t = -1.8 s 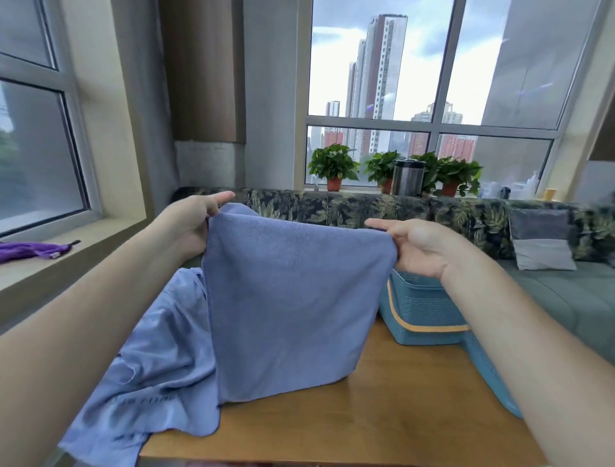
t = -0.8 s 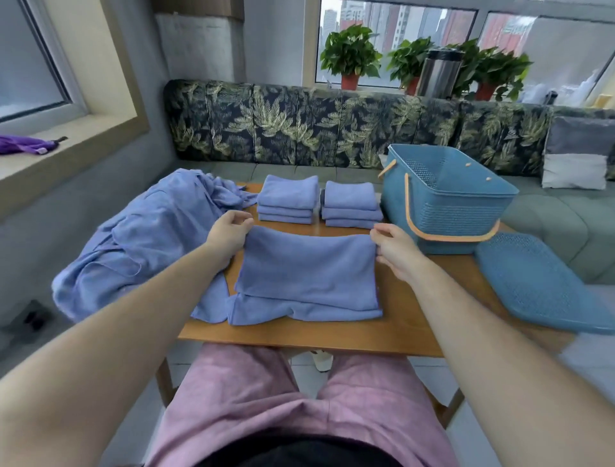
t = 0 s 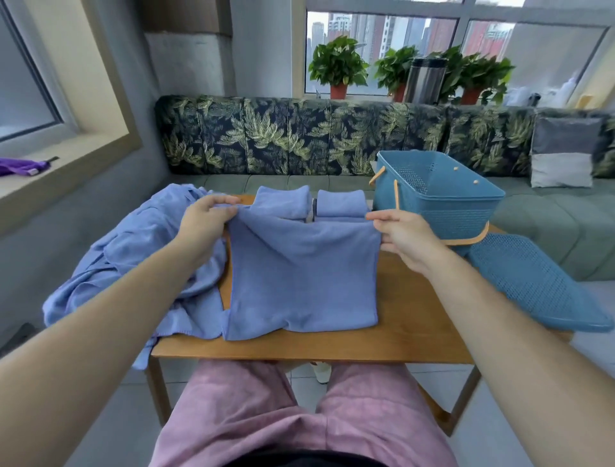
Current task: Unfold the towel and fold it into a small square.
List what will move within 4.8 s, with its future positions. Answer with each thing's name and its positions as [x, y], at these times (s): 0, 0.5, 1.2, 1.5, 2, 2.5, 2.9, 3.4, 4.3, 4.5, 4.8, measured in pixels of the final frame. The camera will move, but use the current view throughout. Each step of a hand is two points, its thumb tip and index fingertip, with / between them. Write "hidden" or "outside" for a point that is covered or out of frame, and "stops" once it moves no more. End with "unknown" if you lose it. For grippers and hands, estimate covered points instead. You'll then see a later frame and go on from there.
blue Yoga Fitness towel: [303, 274] [318, 201] [314, 171] [314, 240] [313, 278] [314, 284] [317, 298] [315, 316] [313, 307] [314, 307] [312, 313]
left hand: [235, 210]/[238, 205] [207, 94]/[200, 76] [224, 96]/[225, 101] [242, 233]/[243, 245] [246, 315]/[250, 312] [302, 299]/[293, 278] [301, 324]/[292, 302] [292, 256]/[286, 248] [269, 248]/[270, 245] stops
right hand: [375, 224]/[365, 219] [433, 128]/[428, 101] [406, 116]/[401, 116] [390, 241]/[386, 245] [380, 319]/[378, 313] [324, 307]/[333, 284] [325, 330]/[335, 305] [342, 260]/[341, 249] [360, 246]/[364, 247] [361, 245]/[362, 248] [361, 252]/[360, 248]

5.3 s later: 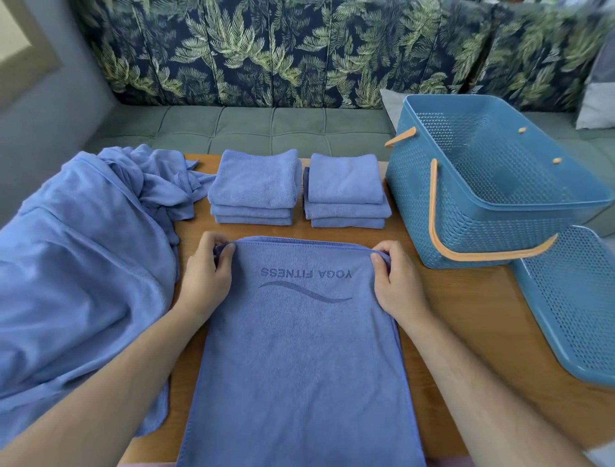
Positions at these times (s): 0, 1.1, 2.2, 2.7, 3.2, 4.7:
blue Yoga Fitness towel: [303, 351] [303, 202] [306, 340] [303, 320] [302, 323] [314, 326]
left hand: [230, 247]/[229, 248] [155, 93]/[152, 100] [219, 286]/[215, 296] [230, 270]/[224, 275] [300, 303]/[303, 276] [293, 323]/[295, 287]
right hand: [377, 255]/[374, 254] [455, 114]/[452, 107] [396, 302]/[395, 302] [380, 278]/[381, 280] [308, 301]/[305, 269] [332, 320]/[331, 288]

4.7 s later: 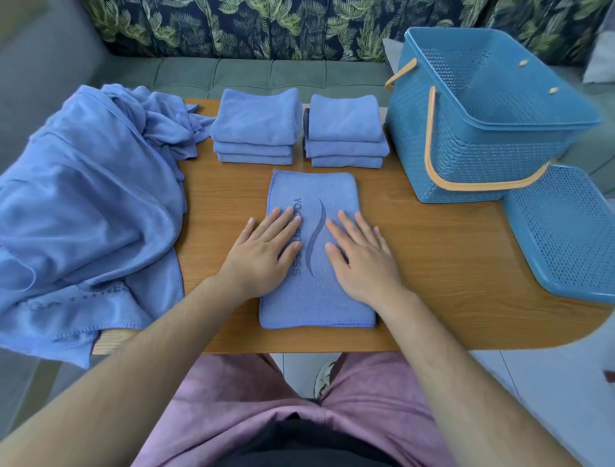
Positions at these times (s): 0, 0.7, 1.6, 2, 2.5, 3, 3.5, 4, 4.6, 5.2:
blue Yoga Fitness towel: [314, 250] [315, 258] [316, 263] [313, 254] [309, 246] [258, 84] [259, 110] [245, 105] [258, 107] [258, 107]
blue Yoga Fitness towel: hidden hidden hidden hidden hidden hidden hidden hidden [93, 188] [88, 169]
left hand: [295, 244]/[296, 216] [292, 349]/[297, 296] [281, 242]/[275, 226] [284, 246]/[282, 230] [279, 262]/[277, 226] [227, 80]/[223, 55] [257, 104]/[255, 95] [226, 101]/[231, 94] [65, 157]/[72, 149] [70, 143]/[79, 148]
right hand: [331, 244]/[330, 218] [326, 351]/[329, 300] [365, 251]/[351, 245] [339, 246]/[346, 221] [345, 253]/[338, 228] [293, 91]/[288, 74] [262, 109]/[265, 91] [253, 96]/[255, 88] [98, 161]/[103, 161] [140, 102]/[136, 111]

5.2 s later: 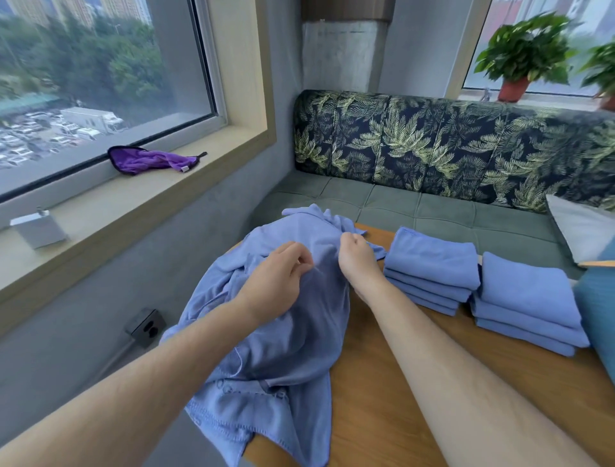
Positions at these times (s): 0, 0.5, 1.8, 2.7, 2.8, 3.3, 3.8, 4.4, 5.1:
blue Yoga Fitness towel: [298, 284] [322, 307] [483, 404] [579, 450] [578, 465] outside [550, 388] [487, 405] [475, 430]
left hand: [298, 265]/[304, 271] [342, 342]/[342, 331] [424, 256]/[409, 259] [450, 230]/[459, 230] [457, 240]/[463, 228] [476, 225]/[487, 231] [452, 200]/[459, 204] [378, 385]/[385, 390] [378, 412]/[371, 449]
right hand: [346, 240]/[344, 249] [367, 329]/[365, 330] outside outside outside outside outside outside outside

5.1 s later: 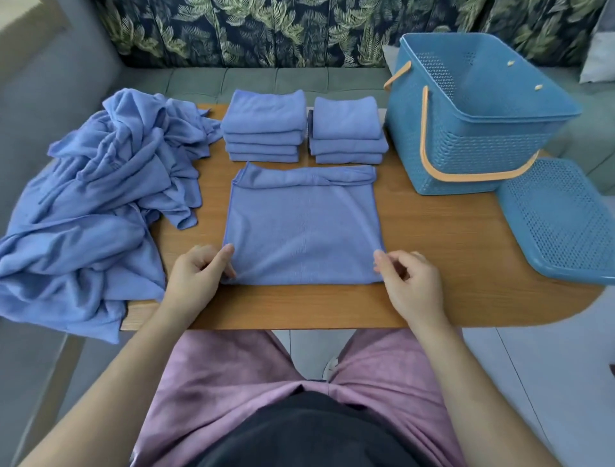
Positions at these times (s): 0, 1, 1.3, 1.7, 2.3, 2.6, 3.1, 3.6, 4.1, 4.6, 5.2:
blue Yoga Fitness towel: [303, 226] [306, 260] [307, 262] [306, 262] [306, 260] [306, 261] [305, 259] [305, 260] [306, 261] [304, 246] [298, 216]
left hand: [231, 246]/[233, 274] [288, 221]/[280, 205] [273, 194]/[268, 180] [253, 185]/[256, 174] [243, 182]/[241, 182] [241, 182]/[241, 183] [232, 174]/[232, 177] [236, 179]/[237, 180] [243, 181]/[241, 179] [231, 154]/[226, 155] [217, 186]/[225, 175]
right hand: [381, 252]/[379, 267] [325, 224]/[337, 200] [340, 202]/[343, 185] [358, 182]/[356, 174] [361, 175]/[359, 175] [359, 178]/[356, 177] [361, 171]/[361, 175] [362, 172]/[361, 172] [368, 174]/[367, 173] [371, 159]/[369, 152] [378, 198]/[374, 188]

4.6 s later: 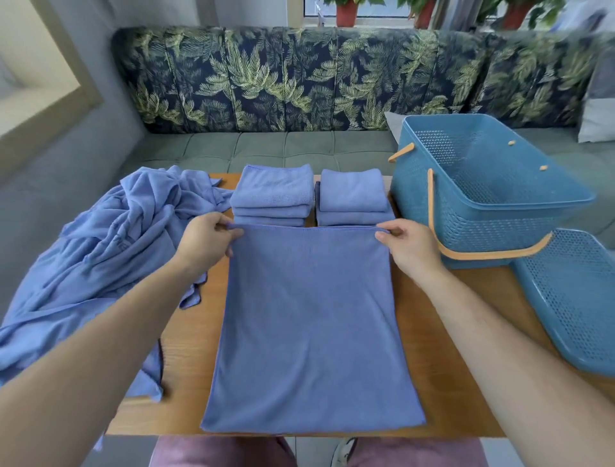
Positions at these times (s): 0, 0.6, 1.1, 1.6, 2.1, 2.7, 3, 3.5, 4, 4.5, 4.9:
blue Yoga Fitness towel: [311, 327] [304, 301] [301, 306] [303, 300] [303, 301] [312, 319] [315, 316] [314, 323] [318, 363] [321, 351] [318, 322]
left hand: [239, 231]/[234, 232] [223, 269]/[231, 260] [221, 340]/[227, 332] [294, 285]/[292, 265] [277, 279]/[273, 254] [295, 303]/[292, 293] [293, 319]/[293, 284] [295, 391]/[300, 346] [271, 452]/[295, 425] [286, 337]/[287, 331] [287, 283]/[281, 292]
right hand: [379, 235]/[377, 227] [388, 281]/[384, 272] [384, 353]/[382, 350] [315, 284]/[323, 257] [339, 284]/[356, 261] [307, 303]/[303, 285] [330, 319]/[332, 288] [320, 422]/[324, 363] [371, 443]/[348, 426] [377, 355]/[361, 366] [353, 306]/[345, 292]

